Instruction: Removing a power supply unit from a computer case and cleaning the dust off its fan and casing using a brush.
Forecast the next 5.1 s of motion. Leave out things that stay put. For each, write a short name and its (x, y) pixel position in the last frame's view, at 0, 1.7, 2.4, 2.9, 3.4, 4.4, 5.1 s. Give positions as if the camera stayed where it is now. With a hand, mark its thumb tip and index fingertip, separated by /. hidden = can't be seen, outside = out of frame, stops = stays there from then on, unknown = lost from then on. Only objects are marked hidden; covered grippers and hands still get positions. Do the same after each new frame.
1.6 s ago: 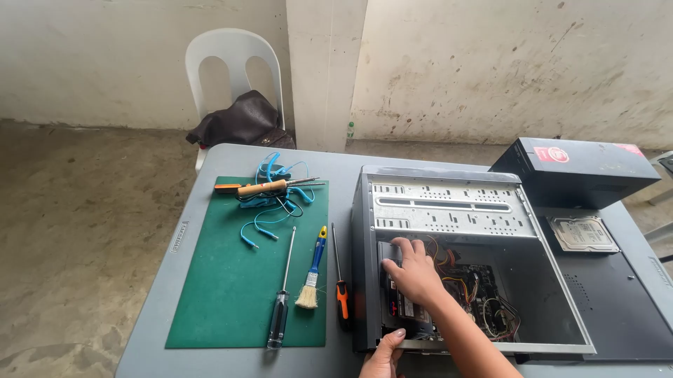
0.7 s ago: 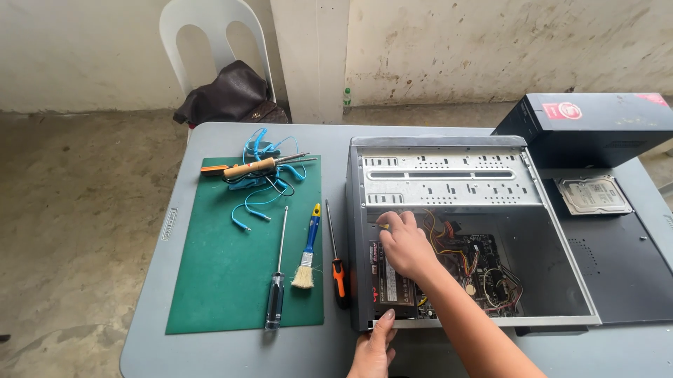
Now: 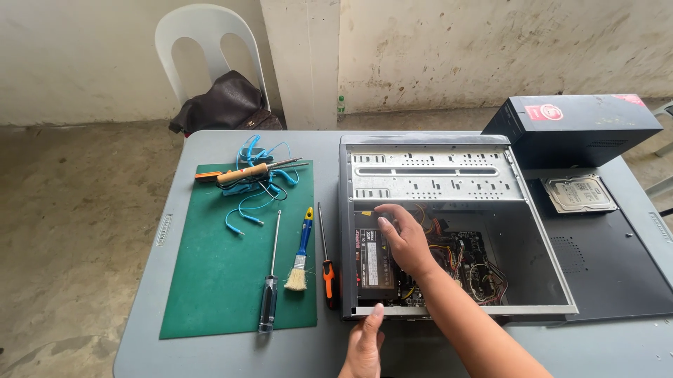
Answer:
black power supply unit: (376, 259) (502, 268) (489, 297) (505, 295) (513, 298) (494, 280) (495, 284)
blue and yellow paintbrush: (301, 253) (301, 253) (303, 246) (479, 283) (530, 316) (556, 302) (467, 288)
left hand: (381, 304)/(387, 308) (363, 339)/(372, 327) (308, 266)/(296, 250) (468, 320)/(454, 311) (517, 339)/(498, 333) (438, 249)/(438, 229) (422, 245)/(434, 250)
right hand: (383, 219)/(375, 212) (533, 228)/(527, 262) (553, 323)/(549, 278) (555, 266)/(523, 239) (579, 303)/(534, 243) (504, 325)/(518, 317) (444, 316)/(462, 316)

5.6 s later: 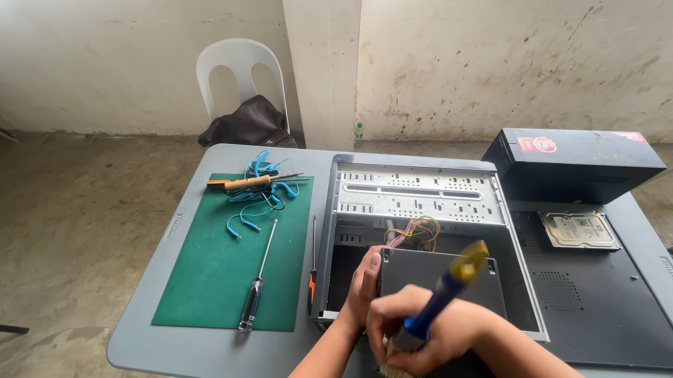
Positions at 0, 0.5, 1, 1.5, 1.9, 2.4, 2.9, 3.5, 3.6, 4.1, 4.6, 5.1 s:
black power supply unit: (440, 299) (431, 327) (440, 317) (432, 317) (429, 310) (440, 312) (439, 312) (443, 304) (444, 302) (446, 298) (442, 301) (443, 303)
blue and yellow paintbrush: (426, 318) (438, 266) (423, 242) (374, 239) (379, 236) (498, 236) (518, 309) outside outside outside outside outside
left hand: (376, 255)/(398, 259) (372, 258)/(393, 260) (369, 260)/(390, 259) (370, 257)/(393, 257) (370, 256)/(392, 258) (371, 255)/(393, 261) (371, 254)/(392, 267) (376, 246)/(399, 261) (380, 247)/(400, 257) (393, 249)/(404, 267) stops
right hand: (387, 349)/(384, 343) (376, 294)/(389, 295) (391, 268)/(391, 263) (384, 258)/(391, 259) (399, 233)/(383, 225) (479, 259)/(482, 259) (502, 338)/(505, 335) (595, 372)/(562, 355) outside/(549, 365) (491, 361)/(493, 348) (497, 367)/(499, 356) (495, 366)/(494, 352)

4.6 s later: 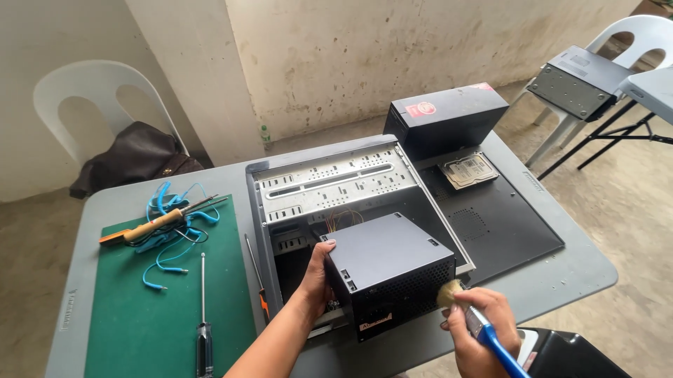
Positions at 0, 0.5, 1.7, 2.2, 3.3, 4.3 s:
black power supply unit: (388, 272) (390, 273) (390, 272) (391, 270) (389, 273) (377, 258)
blue and yellow paintbrush: (485, 333) (486, 335) (388, 365) (394, 360) (446, 347) (475, 324)
right hand: (447, 310)/(445, 301) (445, 311)/(441, 299) (375, 337)/(378, 350) (380, 329)/(385, 342) (421, 319)/(428, 321) (478, 331)/(449, 296)

